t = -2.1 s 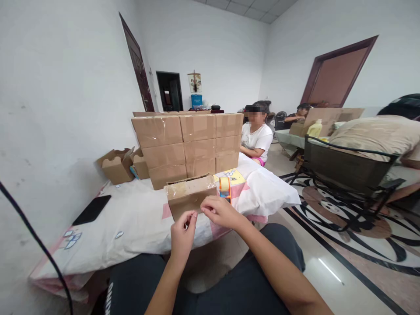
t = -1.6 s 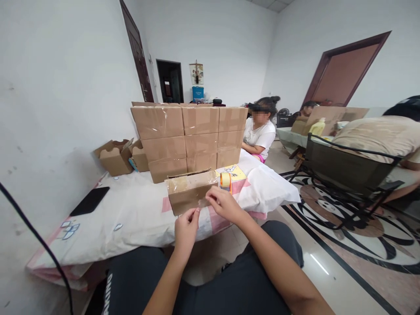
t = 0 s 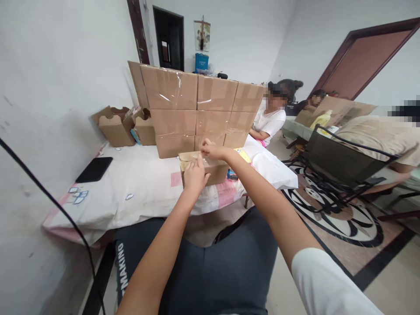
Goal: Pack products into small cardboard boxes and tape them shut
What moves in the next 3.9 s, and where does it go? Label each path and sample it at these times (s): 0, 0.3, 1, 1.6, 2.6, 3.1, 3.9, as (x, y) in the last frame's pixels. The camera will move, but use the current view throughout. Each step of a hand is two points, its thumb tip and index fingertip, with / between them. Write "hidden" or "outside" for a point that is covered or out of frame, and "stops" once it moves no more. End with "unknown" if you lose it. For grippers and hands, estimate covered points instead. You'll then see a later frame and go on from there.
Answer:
small taped cardboard box: (205, 169) (204, 169) (205, 168) (206, 166) (207, 161) (207, 158) (201, 159)
small white and blue sticker: hidden hidden hidden hidden (245, 156) (241, 157) (232, 158)
left hand: (207, 173)/(200, 155) (208, 173)/(208, 161) (209, 174)/(210, 164) (210, 174)/(210, 163) (210, 170)/(211, 161) (209, 167)/(212, 154) (200, 168)/(203, 159)

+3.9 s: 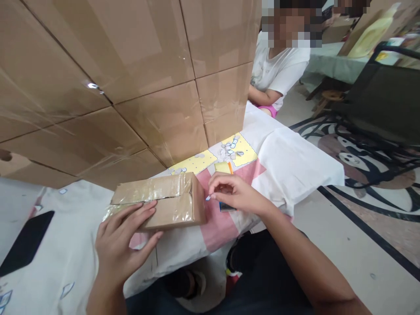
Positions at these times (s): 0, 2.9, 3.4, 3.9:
small taped cardboard box: (157, 203) (135, 230) (135, 225) (132, 215)
right hand: (209, 196)/(211, 197) (179, 245)/(189, 235) (177, 248)/(184, 211) (193, 242)/(193, 199)

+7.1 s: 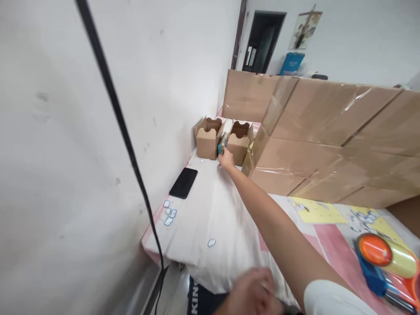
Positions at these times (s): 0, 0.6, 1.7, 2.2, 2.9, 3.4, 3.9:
small cardboard box with notched flaps: (208, 138) (208, 136) hidden (246, 225) (259, 223) (279, 229) (302, 242)
blue and white product pouch: (222, 144) (221, 145) (376, 281) (333, 282) outside outside (380, 227)
left hand: (256, 252)/(265, 263) (214, 146)/(208, 134) unknown
right hand: (221, 155)/(222, 150) (212, 152)/(211, 152) (331, 285)/(328, 285) (336, 278)/(310, 251) outside outside (373, 239)/(358, 202)

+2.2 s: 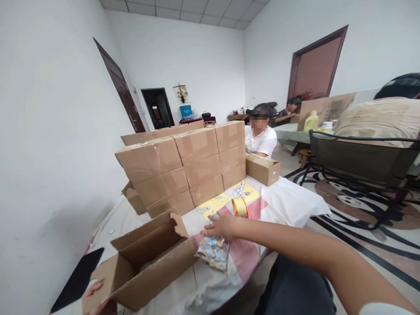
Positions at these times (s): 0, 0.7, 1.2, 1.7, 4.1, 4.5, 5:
small cardboard box with notched flaps: (148, 262) (163, 249) (174, 241) (185, 239) (186, 238) (188, 240) (190, 235)
blue and white product pouch: (214, 249) (229, 208) (225, 178) (167, 209) (194, 234) stops
left hand: (108, 290)/(99, 287) (129, 272)/(121, 266) (144, 264)/(137, 257) (156, 256)/(151, 249) (152, 259)/(144, 243) (161, 288)/(158, 240) (153, 254)/(167, 245)
right hand: (223, 242)/(203, 239) (233, 212)/(225, 202) (229, 167)/(226, 168) (171, 216)/(163, 201) (215, 202)/(207, 205) (211, 214)/(203, 218) (220, 204)/(220, 191)

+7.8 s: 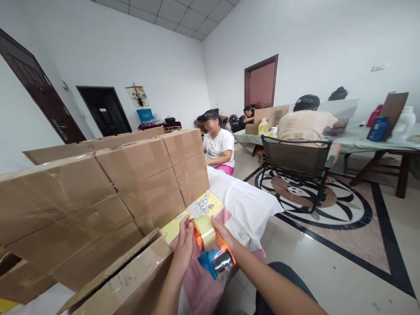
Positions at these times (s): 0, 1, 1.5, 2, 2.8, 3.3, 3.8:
orange and blue tape dispenser: (211, 247) (213, 228) (212, 228) (208, 238) (208, 241) hidden hidden
left hand: (191, 223)/(193, 218) (209, 247)/(210, 237) (205, 254)/(202, 237) (200, 271)/(198, 252) (198, 274)/(186, 254) (204, 269)/(194, 251) (199, 267)/(196, 254)
right hand: (211, 214)/(196, 229) (216, 225)/(205, 228) (218, 214)/(216, 229) (214, 222)/(215, 236) (215, 223)/(211, 237) unknown

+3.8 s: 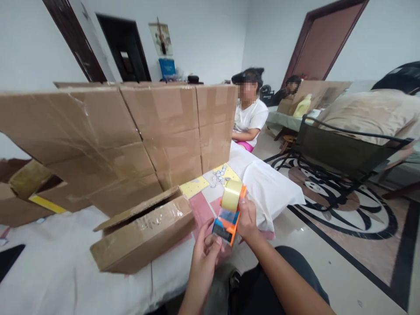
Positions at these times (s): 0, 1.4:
left hand: (221, 234)/(214, 219) (222, 243)/(213, 231)

